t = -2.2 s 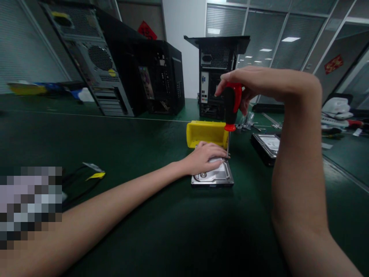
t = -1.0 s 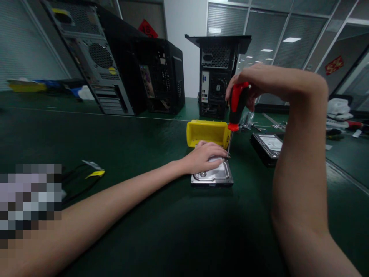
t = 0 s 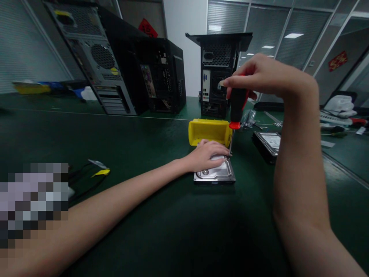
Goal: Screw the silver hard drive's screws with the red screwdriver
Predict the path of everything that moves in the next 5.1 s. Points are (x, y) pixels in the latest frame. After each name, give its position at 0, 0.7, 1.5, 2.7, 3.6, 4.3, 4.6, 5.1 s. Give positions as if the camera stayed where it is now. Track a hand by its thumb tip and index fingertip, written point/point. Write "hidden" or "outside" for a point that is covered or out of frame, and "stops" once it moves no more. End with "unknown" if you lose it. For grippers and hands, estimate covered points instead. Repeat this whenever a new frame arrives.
right hand: (224, 89)/(230, 99) (222, 76)/(231, 101) (225, 89)/(221, 94) (231, 83)/(222, 93) (226, 88)/(229, 97) (225, 86)/(230, 101) (225, 86)/(232, 101) (236, 82)/(231, 100)

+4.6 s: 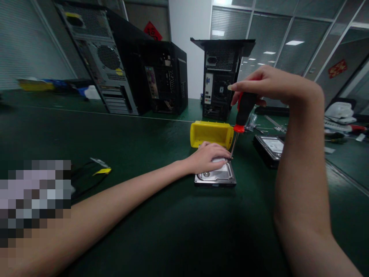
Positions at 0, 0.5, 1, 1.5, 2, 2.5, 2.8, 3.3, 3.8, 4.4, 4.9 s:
red and black screwdriver: (243, 112) (242, 112) (243, 113) (244, 113) (244, 112) (244, 112) (244, 113) (246, 115) (250, 116) (249, 116) (247, 115)
right hand: (230, 90)/(235, 104) (240, 86)/(234, 104) (238, 86)/(235, 102) (233, 89)/(234, 101) (235, 88)/(233, 98) (241, 88)/(235, 99) (238, 92)/(234, 100) (238, 96)/(234, 102) (236, 95)/(241, 103) (243, 90)/(238, 102) (233, 90)/(236, 107)

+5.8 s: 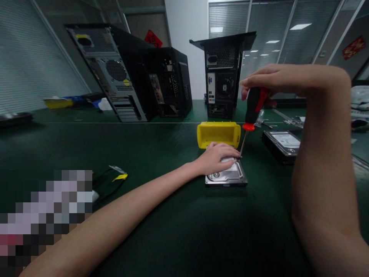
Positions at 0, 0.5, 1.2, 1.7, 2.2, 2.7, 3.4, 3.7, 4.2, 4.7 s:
right hand: (240, 85)/(241, 99) (248, 82)/(244, 98) (234, 85)/(250, 105) (241, 81)/(246, 101) (241, 94)/(240, 97) (248, 98)/(243, 96) (248, 97)/(247, 96) (242, 98)/(241, 94) (245, 105)/(242, 97) (246, 103)/(241, 96)

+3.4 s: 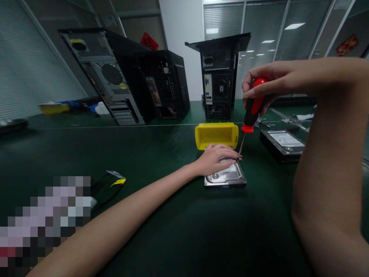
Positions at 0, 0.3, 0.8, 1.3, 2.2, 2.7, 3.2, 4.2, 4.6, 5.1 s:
red and black screwdriver: (253, 112) (247, 111) (249, 113) (250, 112) (248, 114) (247, 113) (243, 112) stops
left hand: (235, 162)/(242, 161) (235, 163)/(241, 160) (235, 162)/(242, 161) (240, 164)/(242, 163) (242, 165)/(240, 165) (243, 164)/(242, 163) (235, 151)/(240, 162) (237, 153)/(240, 163) (238, 154)/(242, 163) (234, 162)/(243, 164)
right hand: (244, 99)/(243, 98) (238, 99)/(237, 96) (241, 107)/(238, 98) (242, 105)/(237, 97) (241, 104)/(234, 99) (241, 105)/(235, 99) (232, 104)/(231, 101) (230, 103)/(229, 100) (227, 104)/(224, 102) (232, 107)/(225, 95)

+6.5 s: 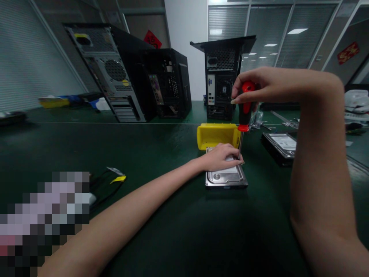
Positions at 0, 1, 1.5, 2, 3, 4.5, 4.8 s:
left hand: (243, 163)/(244, 164) (244, 163)/(244, 163) (245, 157)/(243, 163) (243, 163)/(243, 163) (244, 151)/(244, 163) (243, 159)/(243, 163) (243, 159)/(243, 163)

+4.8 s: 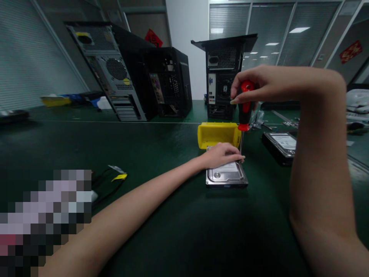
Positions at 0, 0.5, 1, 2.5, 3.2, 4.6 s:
left hand: (244, 158)/(244, 162) (244, 158)/(244, 162) (244, 159)/(244, 162) (244, 159)/(244, 161) (245, 172)/(247, 165) (243, 162)/(242, 161)

